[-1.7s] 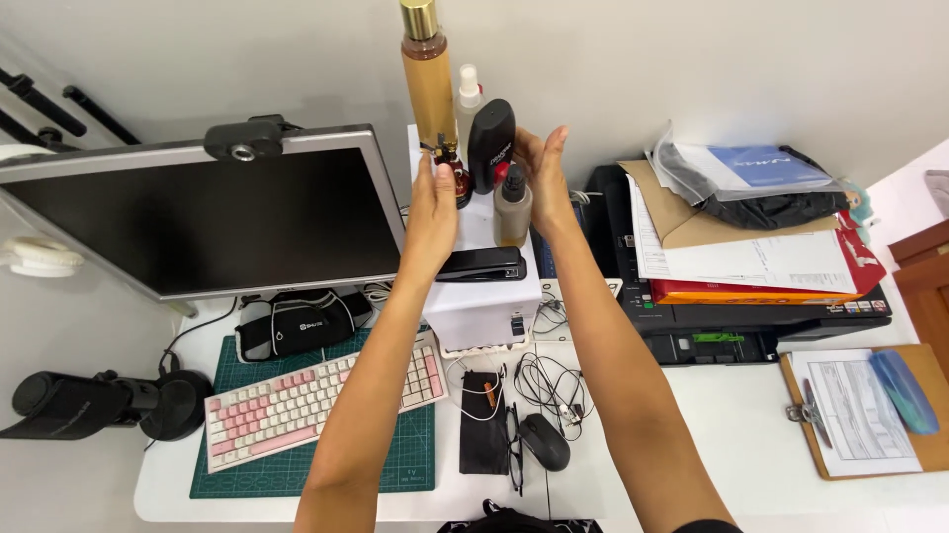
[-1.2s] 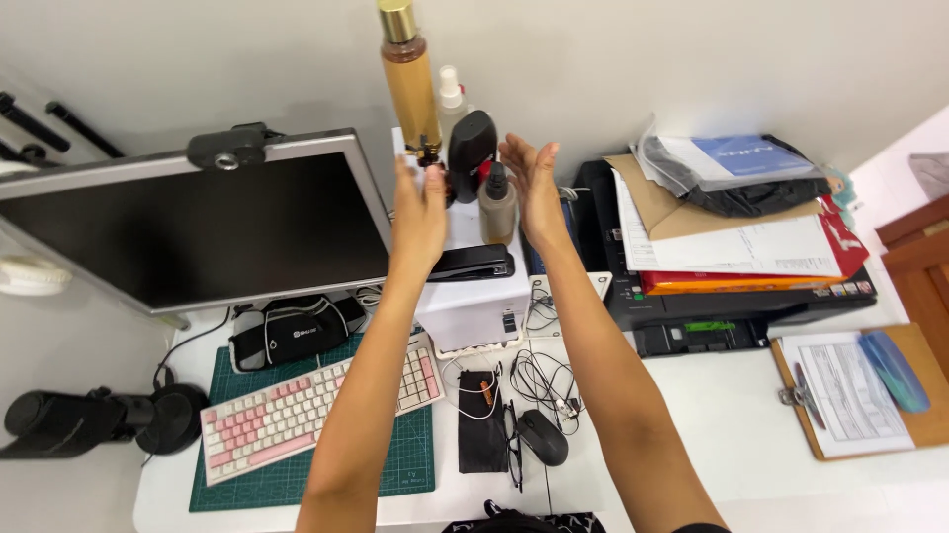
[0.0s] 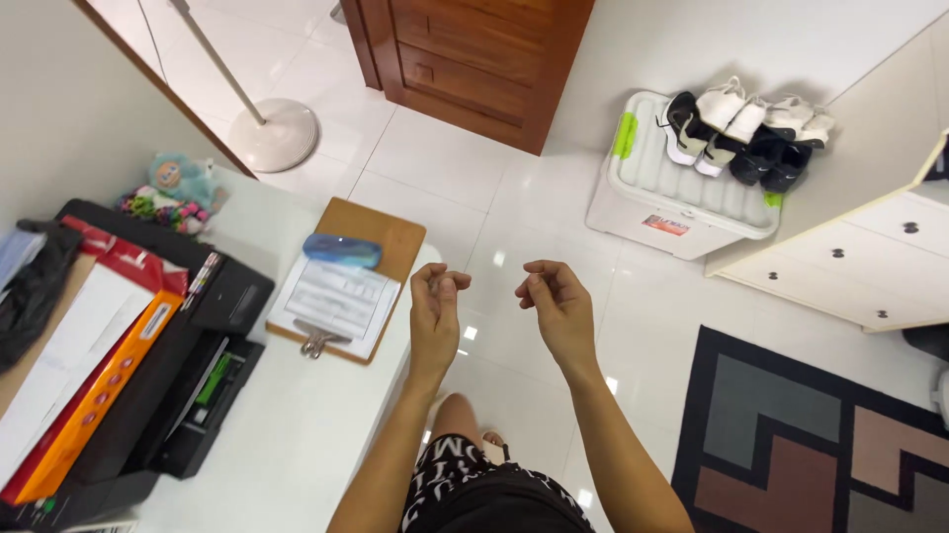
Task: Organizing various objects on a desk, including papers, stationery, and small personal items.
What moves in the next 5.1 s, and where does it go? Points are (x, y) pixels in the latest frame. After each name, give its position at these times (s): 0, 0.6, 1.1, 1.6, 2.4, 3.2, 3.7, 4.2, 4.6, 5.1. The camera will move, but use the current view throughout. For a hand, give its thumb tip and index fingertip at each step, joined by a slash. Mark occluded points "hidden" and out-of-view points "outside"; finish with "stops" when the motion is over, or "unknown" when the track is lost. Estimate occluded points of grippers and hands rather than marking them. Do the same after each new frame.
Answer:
left hand: (447, 281)/(448, 269) (457, 67)/(461, 72) outside outside outside outside outside outside outside outside
right hand: (534, 275)/(525, 271) (518, 71)/(511, 73) outside outside outside outside outside outside outside outside

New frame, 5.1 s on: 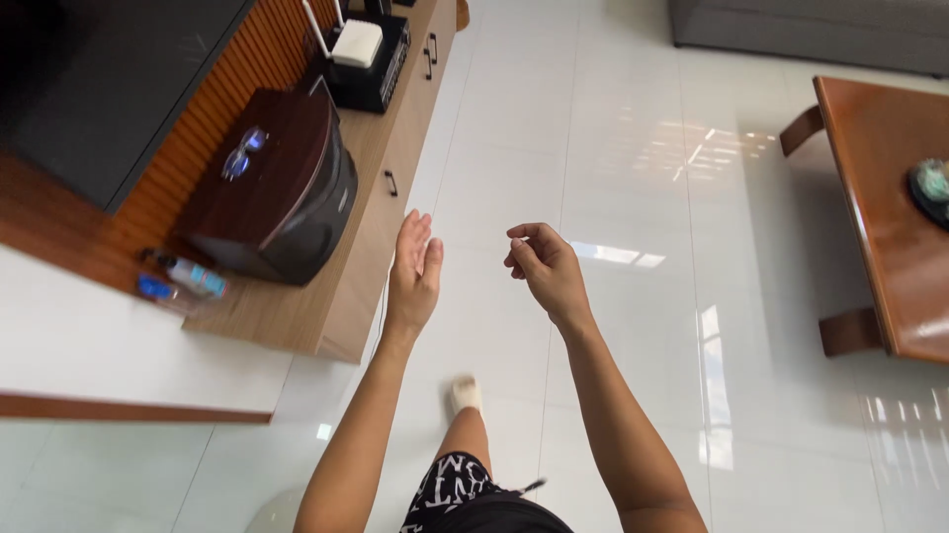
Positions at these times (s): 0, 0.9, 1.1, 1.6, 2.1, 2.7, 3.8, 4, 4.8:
orange fringed cloth: hidden outside outside outside outside outside (480, 95) (490, 183) outside
left hand: (436, 242)/(415, 211) (376, 14)/(381, 18) outside/(376, 4) (348, 0)/(334, 9) (438, 17)/(437, 21) (271, 71)/(265, 89) (468, 194)/(467, 235) (497, 295)/(471, 309) outside
right hand: (515, 240)/(508, 237) outside outside outside (438, 33)/(436, 36) (238, 72)/(240, 99) (461, 201)/(458, 229) (465, 274)/(445, 306) outside

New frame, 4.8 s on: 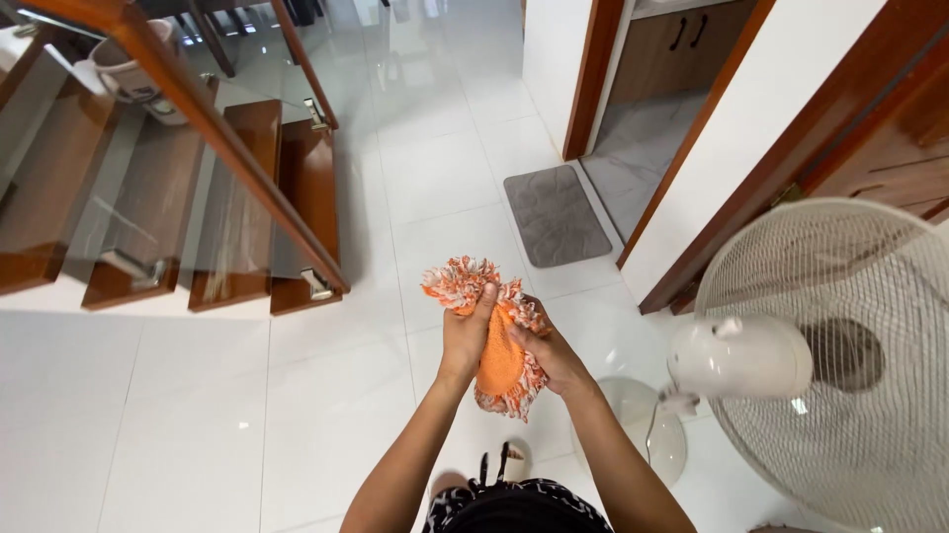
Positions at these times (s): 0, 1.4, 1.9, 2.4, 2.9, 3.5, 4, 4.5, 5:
orange fringed cloth: (497, 341) (927, 239) outside outside outside outside outside outside outside
left hand: (490, 285)/(496, 283) (772, 236)/(783, 232) (945, 250)/outside outside outside outside outside outside outside
right hand: (512, 327)/(508, 303) (922, 267)/outside outside outside outside outside outside outside outside

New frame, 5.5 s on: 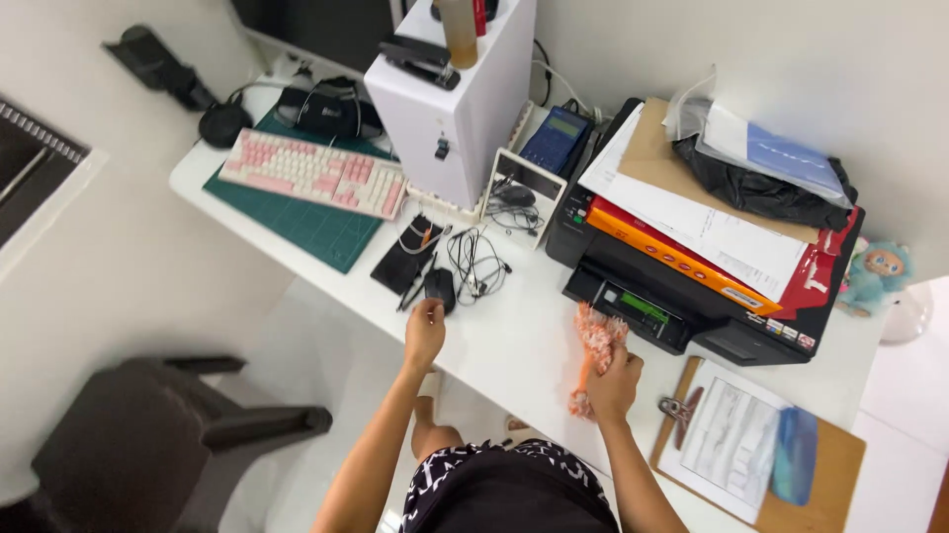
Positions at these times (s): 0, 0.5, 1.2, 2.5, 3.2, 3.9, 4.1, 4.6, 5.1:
orange fringed cloth: (596, 355) (593, 393) (593, 393) (593, 393) (593, 393) (593, 393) (593, 393) (593, 393) hidden
black-framed eyeglasses: (415, 284) (415, 284) (443, 298) (496, 317) (453, 321) (502, 338) (539, 376) outside outside
small orange and black stick: (426, 235) (426, 235) (426, 235) (426, 235) (441, 246) (456, 256) (508, 310) outside hidden
thin white cable: (411, 246) (411, 246) (393, 261) (395, 254) (380, 261) hidden hidden hidden hidden
left hand: (440, 306)/(440, 301) (431, 316)/(417, 295) (429, 271)/(438, 283) (393, 247)/(399, 244) (447, 301)/(458, 294) (473, 269)/(476, 265) (518, 322)/(535, 312) outside outside
right hand: (595, 358)/(618, 337) (452, 293)/(465, 279) (423, 293)/(428, 284) (486, 299)/(493, 311) (439, 331)/(459, 326) (493, 317)/(504, 334) (535, 364)/(547, 369) outside outside

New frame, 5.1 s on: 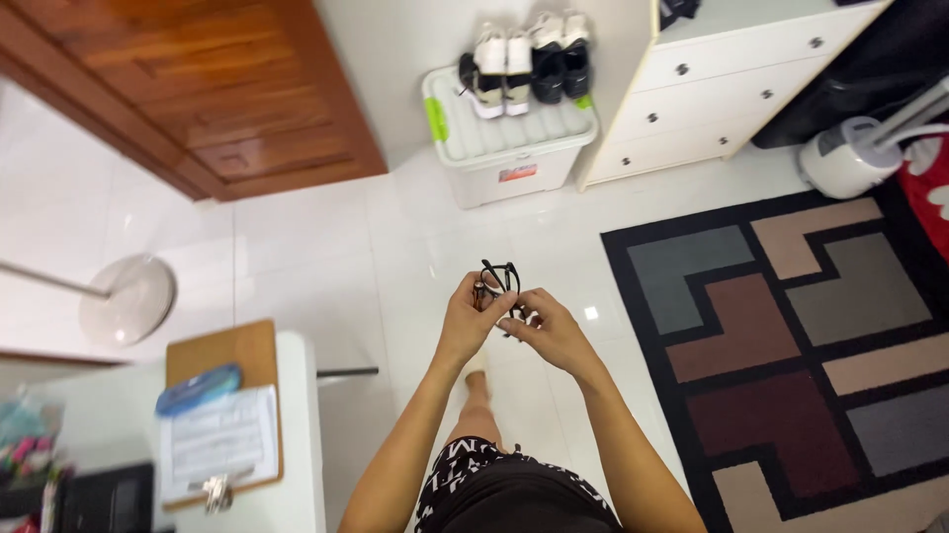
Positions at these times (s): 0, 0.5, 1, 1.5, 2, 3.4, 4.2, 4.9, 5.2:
black-framed eyeglasses: (503, 293) (587, 140) (632, 21) outside outside outside outside hidden hidden
left hand: (510, 292)/(497, 287) (579, 127)/(576, 134) (644, 6)/(633, 19) outside outside outside outside outside (515, 37)/(493, 39)
right hand: (502, 325)/(508, 310) (606, 165)/(594, 158) (628, 41)/(641, 21) outside outside outside outside outside (513, 8)/(517, 15)

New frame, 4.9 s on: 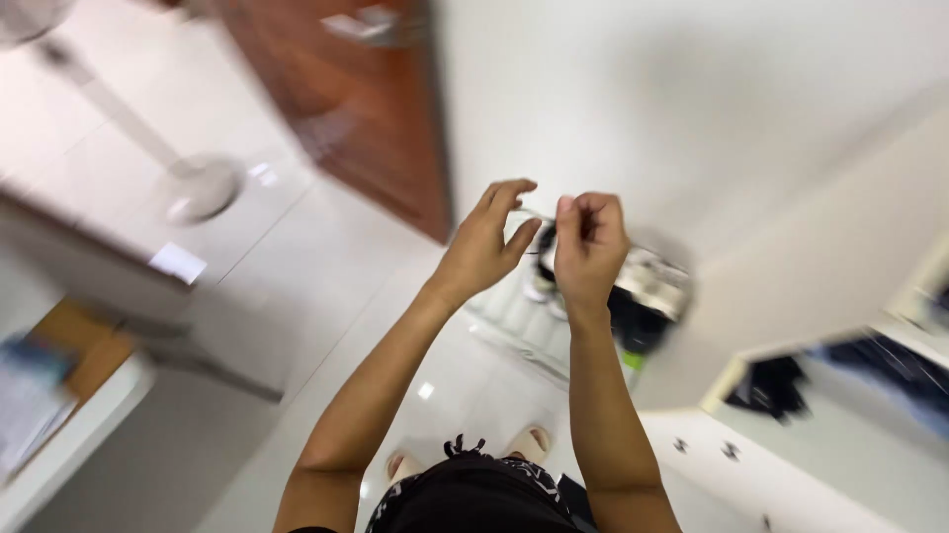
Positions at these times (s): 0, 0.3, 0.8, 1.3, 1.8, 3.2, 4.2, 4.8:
left hand: (539, 223)/(532, 185) (234, 327)/(220, 310) outside outside outside outside outside outside
right hand: (569, 200)/(575, 211) (259, 295)/(278, 298) outside outside outside outside outside/(8, 471) outside

